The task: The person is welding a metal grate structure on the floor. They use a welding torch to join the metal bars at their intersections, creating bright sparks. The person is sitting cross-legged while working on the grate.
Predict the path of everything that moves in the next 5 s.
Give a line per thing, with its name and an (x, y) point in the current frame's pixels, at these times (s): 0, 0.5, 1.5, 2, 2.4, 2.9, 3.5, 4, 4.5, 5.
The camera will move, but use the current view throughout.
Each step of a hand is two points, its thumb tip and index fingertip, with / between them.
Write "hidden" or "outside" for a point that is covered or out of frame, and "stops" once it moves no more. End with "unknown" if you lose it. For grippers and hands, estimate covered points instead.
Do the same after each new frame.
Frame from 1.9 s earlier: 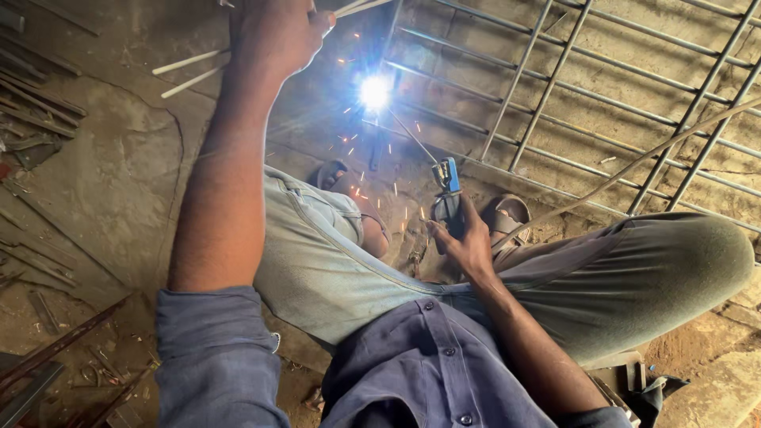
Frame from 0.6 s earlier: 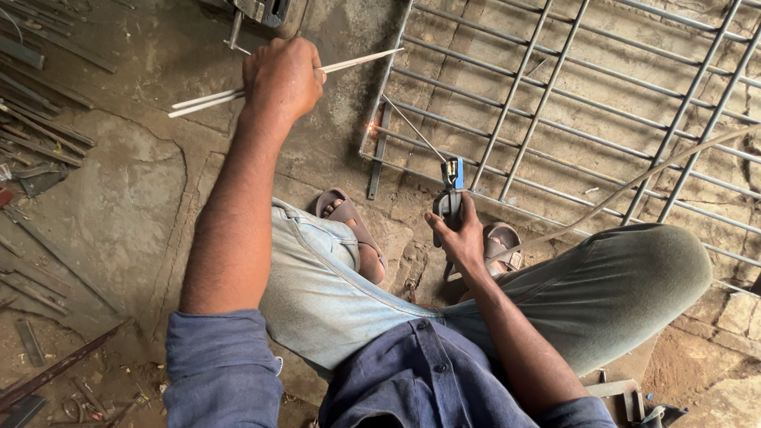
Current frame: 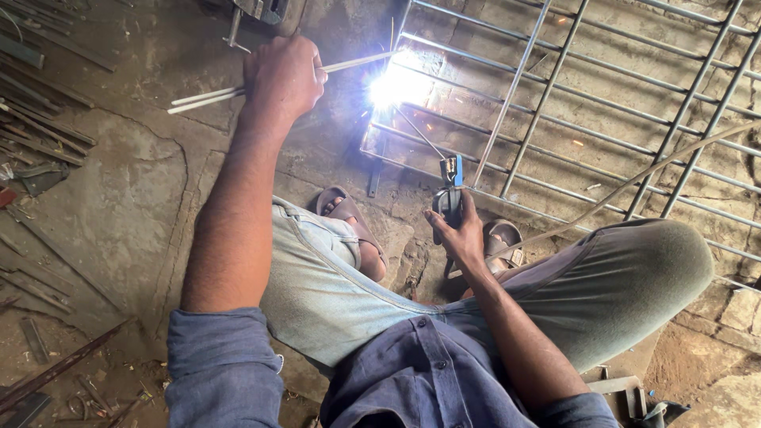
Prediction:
blue and black welding electrode holder: (451, 193) (450, 191) (449, 189) (448, 188) (453, 181) (458, 162) stops
right hand: (428, 214)/(456, 187) (426, 215)/(454, 188) (424, 211)/(455, 185) (424, 210)/(452, 187) (425, 202)/(459, 176) (435, 174)/(454, 164) (431, 173)/(450, 162) (431, 170)/(447, 161) (433, 170)/(454, 158) (433, 169)/(447, 158)

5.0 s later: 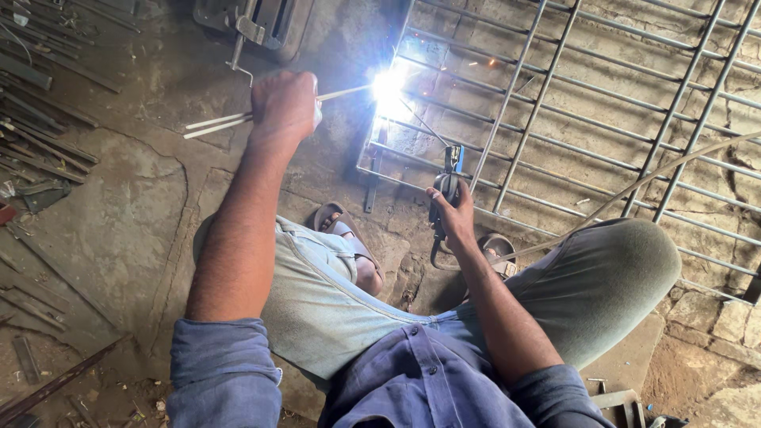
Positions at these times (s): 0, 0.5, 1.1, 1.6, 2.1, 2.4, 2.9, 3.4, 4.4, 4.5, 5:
blue and black welding electrode holder: (449, 180) (449, 179) (448, 178) (482, 127) (465, 136) (469, 122) (466, 119) stops
bunch of white welding rods: (284, 108) (283, 107) (284, 109) (279, 94) (278, 94) (276, 71) (277, 69) (277, 72) (277, 75) stops
left hand: (312, 103)/(310, 98) (314, 104)/(308, 99) (316, 104)/(308, 99) (309, 84)/(301, 84) (309, 85)/(303, 79) (306, 67)/(302, 60) (305, 66)/(303, 56) (308, 74)/(305, 58) (308, 72)/(305, 60) (309, 73)/(306, 61) (308, 73)/(309, 65)
right hand: (430, 190)/(443, 180) (430, 190)/(443, 181) (429, 188)/(443, 180) (469, 128)/(475, 125) (444, 144)/(458, 139) (447, 133)/(469, 124) (444, 130)/(462, 122) (443, 130)/(461, 122) (441, 131)/(457, 123) stops

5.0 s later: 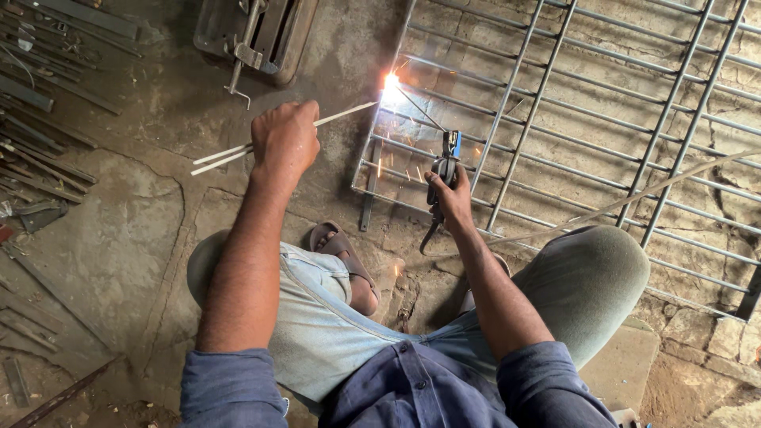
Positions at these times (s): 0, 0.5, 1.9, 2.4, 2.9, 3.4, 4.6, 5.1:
blue and black welding electrode holder: (447, 164) (452, 145) (453, 129) (453, 128) (451, 130) (449, 129) (514, 157) (539, 7)
bunch of white welding rods: (284, 134) (289, 150) (295, 132) (294, 132) (293, 134) (292, 133) (301, 119) (304, 102)
left hand: (310, 127)/(311, 121) (312, 142)/(314, 136) (318, 127)/(320, 118) (316, 126)/(318, 119) (315, 125)/(319, 118) (315, 124)/(317, 119) (327, 111)/(321, 102) (324, 92)/(316, 81)
right hand: (428, 174)/(441, 168) (431, 150)/(445, 151) (433, 132)/(446, 133) (433, 131)/(443, 131) (435, 128)/(443, 131) (435, 128)/(440, 128) (529, 132)/(516, 142) outside

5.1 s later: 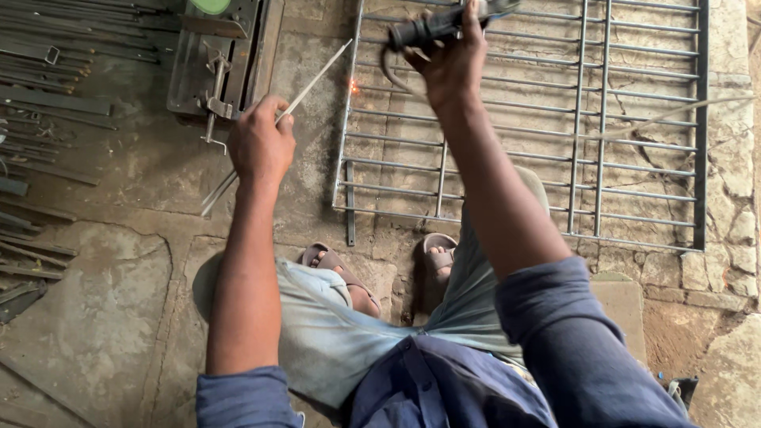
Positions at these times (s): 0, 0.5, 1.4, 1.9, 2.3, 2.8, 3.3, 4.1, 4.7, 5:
blue and black welding electrode holder: (449, 23) (410, 105) (395, 129) (396, 128) (395, 128) (395, 129) (395, 129) (395, 129) (401, 109) (397, 97)
left hand: (290, 117)/(282, 109) (281, 130)/(276, 117) (298, 113)/(296, 105) (301, 112)/(295, 104) (300, 113)/(296, 106) (301, 114)/(296, 106) (299, 114)/(294, 106) (299, 118)/(293, 110) stops
right hand: (475, 5)/(448, 10) (404, 88)/(408, 95) (381, 126)/(389, 127) (381, 126)/(387, 125) (382, 126)/(387, 124) (382, 127)/(387, 127) (382, 127)/(388, 127) (382, 128)/(387, 131) (391, 101)/(400, 103) (385, 89)/(390, 93)

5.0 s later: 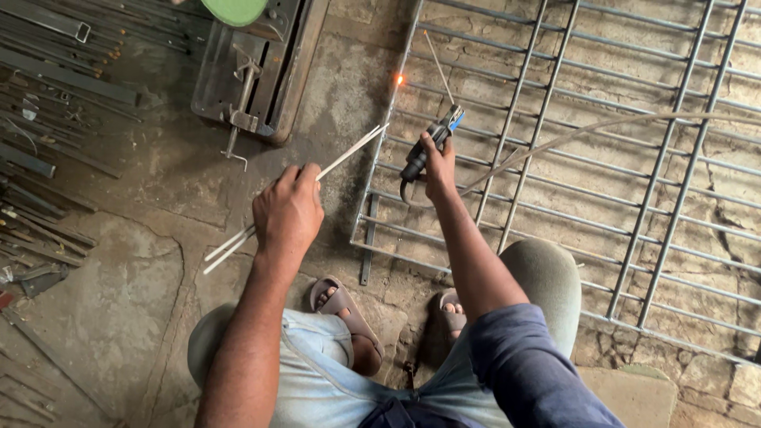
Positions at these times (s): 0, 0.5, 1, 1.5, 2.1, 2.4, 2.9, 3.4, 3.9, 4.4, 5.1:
blue and black welding electrode holder: (435, 139) (426, 144) (425, 144) (423, 145) (423, 148) (423, 148) (425, 149) (431, 137) (435, 112) (432, 108) (430, 108)
bunch of white welding rods: (295, 195) (294, 197) (291, 198) (293, 197) (292, 198) (292, 199) (292, 199) (299, 190) (302, 187) (305, 185) (306, 171)
left hand: (317, 185)/(312, 177) (315, 186)/(313, 175) (316, 186)/(312, 176) (316, 185)/(312, 176) (315, 187)/(311, 177) (315, 188)/(310, 177) (316, 187)/(313, 176) (318, 180)/(316, 168) (322, 176)/(320, 164) (325, 175)/(325, 162) (323, 162)/(324, 146)
right hand: (422, 130)/(429, 131) (413, 139)/(421, 142) (413, 138)/(419, 139) (413, 139)/(419, 139) (416, 140)/(420, 141) (416, 141)/(418, 142) (418, 142)/(418, 144) (424, 128)/(429, 128) (422, 107)/(428, 108) (419, 103)/(425, 105) (414, 104)/(421, 108)

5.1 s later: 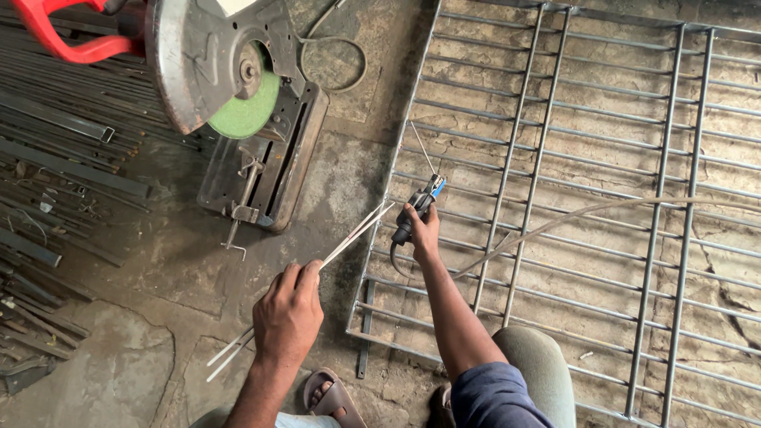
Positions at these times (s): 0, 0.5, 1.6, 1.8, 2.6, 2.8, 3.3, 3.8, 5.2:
blue and black welding electrode holder: (421, 204) (421, 203) (422, 209) (423, 210) (423, 217) (423, 218) (425, 221) (406, 224) hidden
bunch of white welding rods: (298, 289) (297, 290) (301, 294) (305, 292) (312, 295) (313, 297) (312, 304) (146, 260) hidden
left hand: (315, 279)/(316, 263) (314, 280)/(314, 263) (318, 285)/(318, 268) (319, 287)/(322, 267) (317, 299)/(324, 273) (318, 302)/(325, 274) (317, 310)/(322, 285) (165, 261)/(154, 285) (348, 322)/(358, 350)
right hand: (406, 203)/(412, 204) (409, 203)/(414, 199) (411, 208)/(414, 206) (413, 209)/(417, 208) (415, 215)/(419, 211) (416, 214)/(418, 213) (419, 218)/(419, 217) (391, 229)/(402, 211) unknown

